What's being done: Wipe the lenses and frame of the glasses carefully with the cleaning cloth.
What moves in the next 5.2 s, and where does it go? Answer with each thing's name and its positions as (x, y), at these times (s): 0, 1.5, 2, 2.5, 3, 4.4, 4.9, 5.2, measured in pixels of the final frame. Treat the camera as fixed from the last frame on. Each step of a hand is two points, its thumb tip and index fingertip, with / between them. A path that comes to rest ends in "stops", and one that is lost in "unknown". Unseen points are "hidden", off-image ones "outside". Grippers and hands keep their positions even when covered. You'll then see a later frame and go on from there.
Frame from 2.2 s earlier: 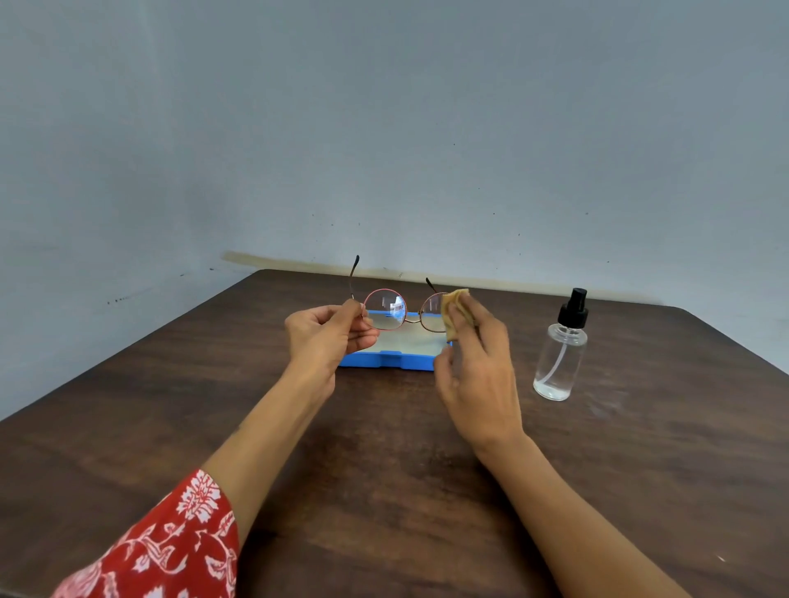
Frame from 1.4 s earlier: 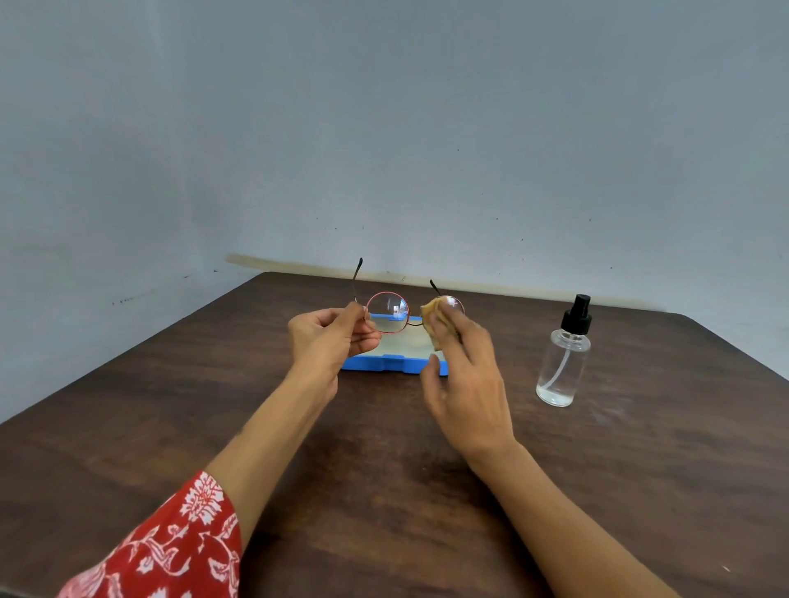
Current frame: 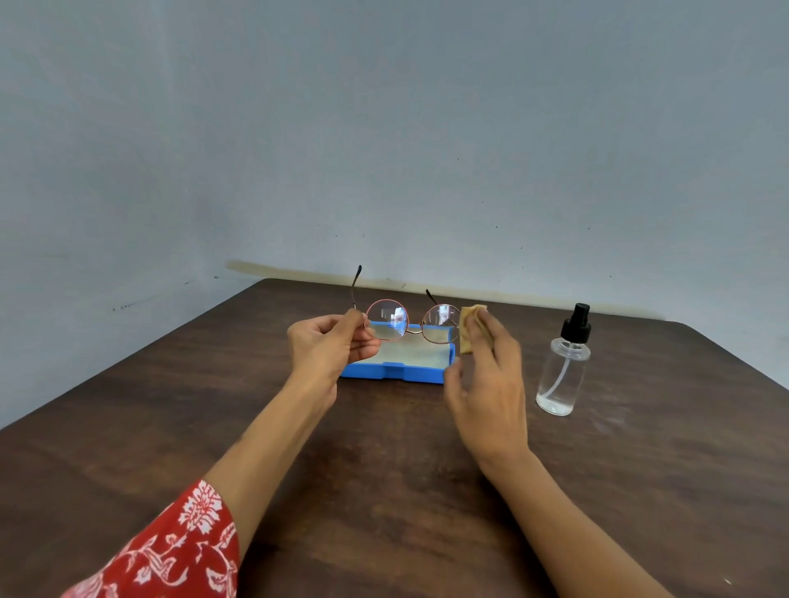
wire-frame glasses: (414, 328) (412, 325) (413, 325) (419, 330) (413, 328) (420, 320) (436, 359) (436, 363)
yellow cleaning cloth: (470, 324) (425, 330) (458, 320) (465, 320) (431, 327) (498, 354) (492, 350) (485, 352)
left hand: (363, 318)/(369, 324) (361, 321)/(369, 324) (362, 318)/(368, 323) (366, 320)/(374, 324) (361, 320)/(368, 325) (368, 301)/(372, 306) (391, 332)/(396, 326) (389, 340)/(393, 334)
right hand: (462, 362)/(473, 315) (430, 368)/(424, 326) (454, 360)/(458, 311) (458, 363)/(466, 311) (437, 371)/(430, 322) (502, 355)/(493, 347) (513, 347)/(496, 349) (489, 351)/(493, 346)

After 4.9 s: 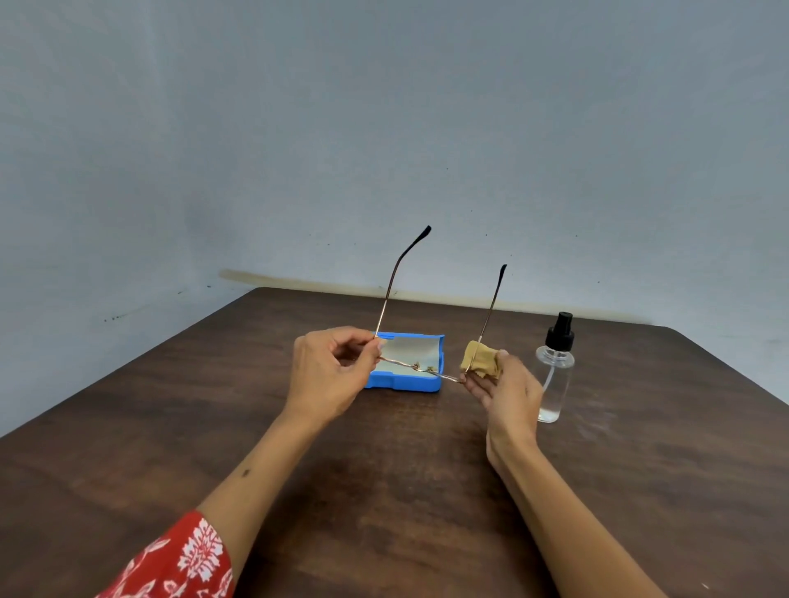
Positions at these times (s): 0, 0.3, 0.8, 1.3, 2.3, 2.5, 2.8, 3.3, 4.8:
wire-frame glasses: (423, 369) (424, 372) (434, 394) (439, 395) (436, 403) stops
yellow cleaning cloth: (480, 359) (473, 361) (478, 373) (484, 368) (488, 361) (490, 356) (496, 340) (487, 360) (486, 367)
left hand: (379, 342)/(384, 336) (378, 350)/(381, 344) (389, 388)/(387, 380) (394, 394)/(391, 388) (392, 404)/(387, 395) stops
right hand: (500, 356)/(483, 357) (477, 359)/(480, 354) (478, 363)/(488, 352) (485, 360)/(495, 348) (486, 356)/(495, 339) (486, 356)/(493, 335) (495, 344)/(505, 322) (487, 358)/(497, 337) (487, 362)/(497, 343)

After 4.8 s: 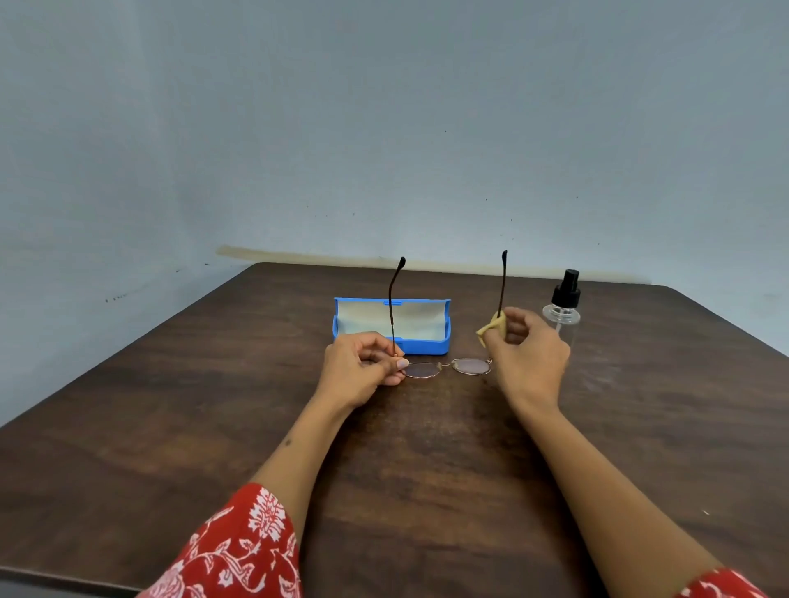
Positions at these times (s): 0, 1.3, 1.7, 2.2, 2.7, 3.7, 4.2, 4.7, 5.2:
wire-frame glasses: (445, 364) (449, 372) (450, 370) (450, 370) (438, 374) stops
yellow cleaning cloth: (493, 327) (510, 286) (513, 260) (510, 254) (416, 300) (395, 312) (394, 319) (397, 314) (394, 295)
right hand: (494, 321)/(503, 303) (505, 287)/(515, 264) (509, 261)/(517, 242) (509, 253)/(516, 232) (414, 298)/(419, 285) (395, 315)/(397, 293) (395, 321)/(394, 299) (395, 317)/(403, 290) (392, 302)/(396, 284)

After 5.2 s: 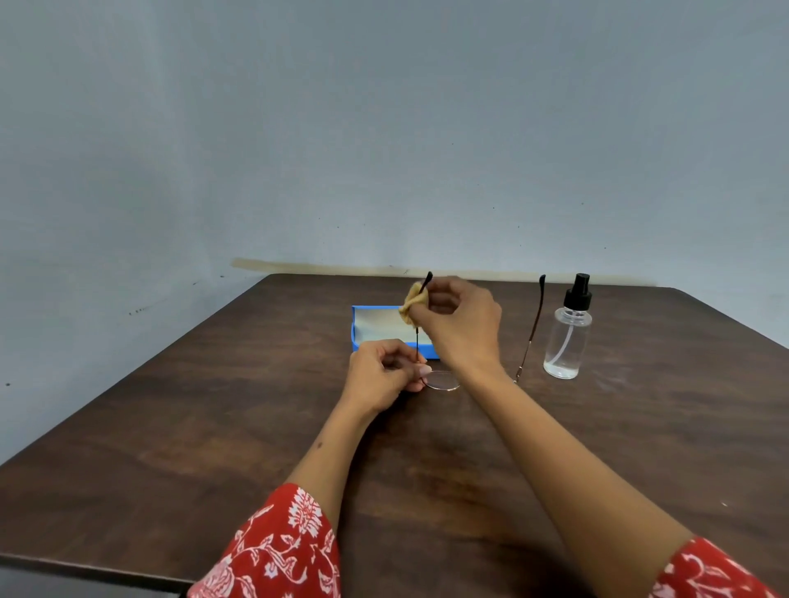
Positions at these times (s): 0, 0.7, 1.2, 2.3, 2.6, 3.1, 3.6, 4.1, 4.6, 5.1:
wire-frame glasses: (451, 381) (471, 379) (471, 380) (472, 378) (473, 381) (470, 381) (455, 381) (454, 383) (469, 380) (468, 376)
yellow cleaning cloth: (413, 302) (412, 332) (412, 318) (411, 335) (414, 328) (413, 331) (416, 313) (415, 317) (413, 341) (414, 285)
right hand: (411, 308)/(415, 291) (412, 331)/(411, 314) (411, 321)/(412, 306) (412, 338)/(411, 318) (414, 331)/(415, 313) (414, 334)/(412, 313) (415, 319)/(417, 300) (415, 326)/(415, 306) (415, 342)/(413, 323) (411, 293)/(417, 274)

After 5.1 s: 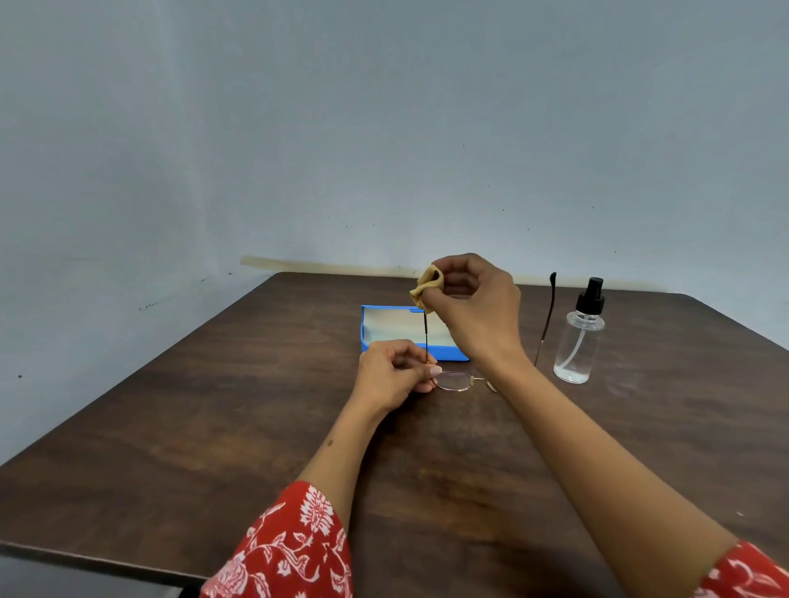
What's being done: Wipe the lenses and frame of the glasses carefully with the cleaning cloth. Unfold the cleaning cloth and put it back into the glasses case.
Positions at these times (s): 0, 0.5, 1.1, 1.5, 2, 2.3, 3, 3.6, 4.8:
wire-frame glasses: (478, 379) (479, 380) (529, 400) (539, 404) stops
yellow cleaning cloth: (427, 286) (485, 296) (587, 388) (594, 395) (592, 411) (530, 444) (487, 487) (484, 466) (393, 412)
left hand: (438, 369)/(432, 366) (438, 371)/(433, 367) (485, 389)/(481, 385) (501, 401)/(494, 393) (492, 416)/(483, 386) (520, 419)/(510, 399) (487, 461)/(465, 458) (477, 449)/(463, 439) (345, 413)/(354, 402)
right hand: (424, 294)/(430, 274) (481, 299)/(487, 278) (583, 389)/(579, 382) (590, 394)/(588, 384) (600, 419)/(593, 381) (553, 419)/(521, 414) (481, 447)/(475, 445) (472, 423)/(459, 417) (437, 406)/(427, 411)

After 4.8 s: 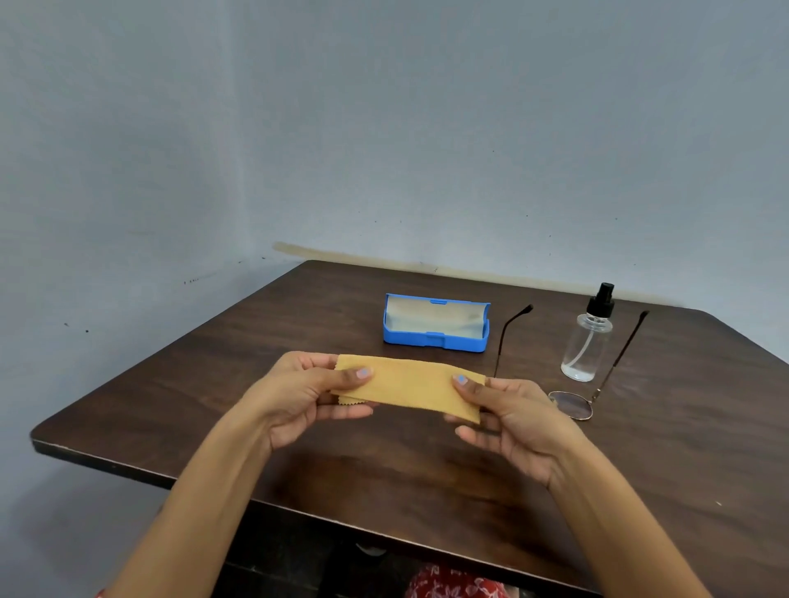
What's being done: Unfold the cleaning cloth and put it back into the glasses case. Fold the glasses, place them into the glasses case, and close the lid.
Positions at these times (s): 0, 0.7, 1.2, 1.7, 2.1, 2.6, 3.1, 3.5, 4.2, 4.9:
yellow cleaning cloth: (409, 385) (397, 365) (408, 324) (431, 315) (423, 319) (419, 322) (419, 325) (417, 324) (433, 327) (463, 331)
left hand: (369, 379)/(376, 373) (351, 371)/(347, 356) (375, 321)/(372, 312) (396, 305)/(390, 308) (388, 310)/(384, 310) (382, 312)/(381, 312) (374, 322)/(378, 317) (377, 318)/(377, 316) (423, 311)/(404, 295) (552, 401)/(547, 377)
right hand: (448, 382)/(439, 388) (440, 346)/(439, 359) (462, 311)/(466, 314) (480, 311)/(480, 319) (468, 313)/(469, 316) (457, 315)/(461, 315) (465, 330)/(473, 320) (469, 318)/(476, 314) (465, 296)/(486, 259) (563, 318)/(566, 273)

